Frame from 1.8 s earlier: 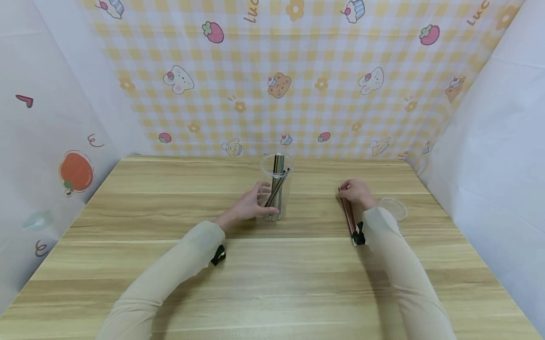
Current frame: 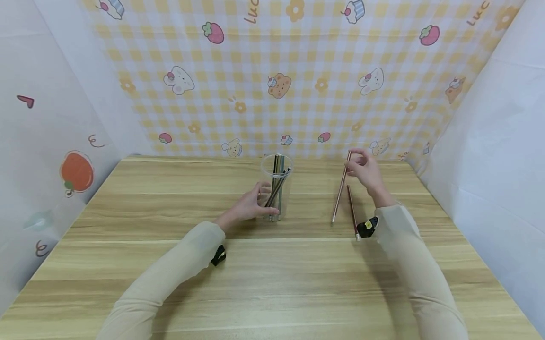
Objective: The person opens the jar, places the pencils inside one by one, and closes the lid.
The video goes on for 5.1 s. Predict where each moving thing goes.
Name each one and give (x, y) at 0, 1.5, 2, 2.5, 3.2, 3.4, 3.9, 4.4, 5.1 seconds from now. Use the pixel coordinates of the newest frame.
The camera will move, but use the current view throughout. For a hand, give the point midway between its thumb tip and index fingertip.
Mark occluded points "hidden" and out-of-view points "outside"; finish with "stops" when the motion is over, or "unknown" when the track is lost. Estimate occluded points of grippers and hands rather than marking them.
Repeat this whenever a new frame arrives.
red striped pencil: (341, 187) (333, 146) (334, 142) (336, 135) (311, 143) (299, 153) (283, 170) (275, 184) (271, 190)
right hand: (346, 156) (364, 121) (366, 116) (369, 110) (338, 120) (320, 129) (293, 151) (281, 161) (270, 168)

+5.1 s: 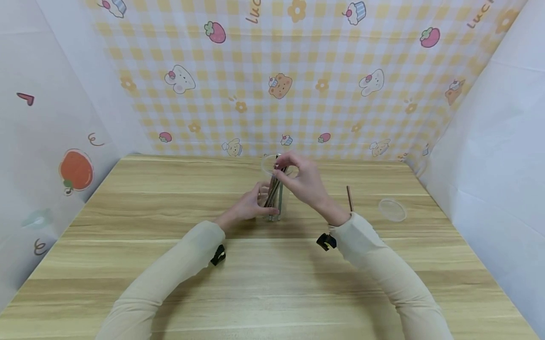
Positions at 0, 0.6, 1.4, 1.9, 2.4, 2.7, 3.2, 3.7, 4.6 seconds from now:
red striped pencil: (351, 205) (351, 205) (351, 205) (351, 205) (354, 212) (356, 213) (357, 210) (354, 200) (348, 164)
right hand: (271, 168) (294, 151) (335, 165) (349, 184) (349, 197) (348, 198) (348, 190) (348, 177) (352, 143)

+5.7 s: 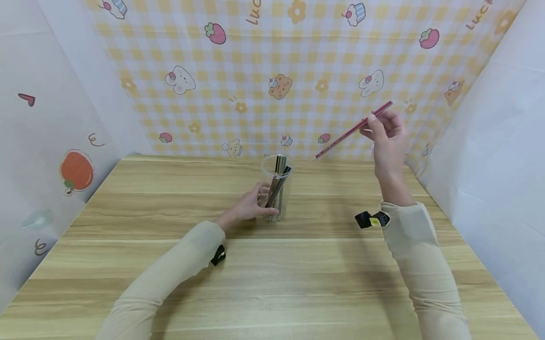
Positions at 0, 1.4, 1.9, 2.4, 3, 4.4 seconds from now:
red striped pencil: (353, 130) (290, 157) (282, 169) (277, 177) (274, 182) (272, 182)
right hand: (370, 113) (302, 139) (290, 143) (286, 147) (281, 152) (329, 144)

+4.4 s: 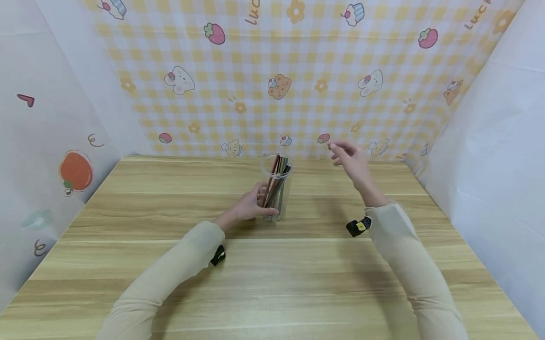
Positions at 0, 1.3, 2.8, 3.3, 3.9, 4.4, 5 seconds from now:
clear round plastic lid: (391, 210) (391, 210) (392, 210) (392, 210) (393, 207) (389, 199) (374, 191)
right hand: (328, 143) (397, 177) (394, 212) (392, 212) (395, 205) (392, 196) (376, 189)

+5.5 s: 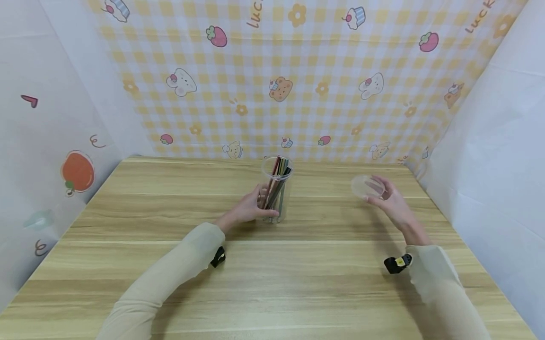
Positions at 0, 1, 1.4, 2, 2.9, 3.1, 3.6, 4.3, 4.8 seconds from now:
clear round plastic lid: (367, 187) (343, 176) (327, 167) (298, 160) (277, 163) stops
right hand: (367, 186) (340, 174) (322, 168) (293, 162) (272, 165) stops

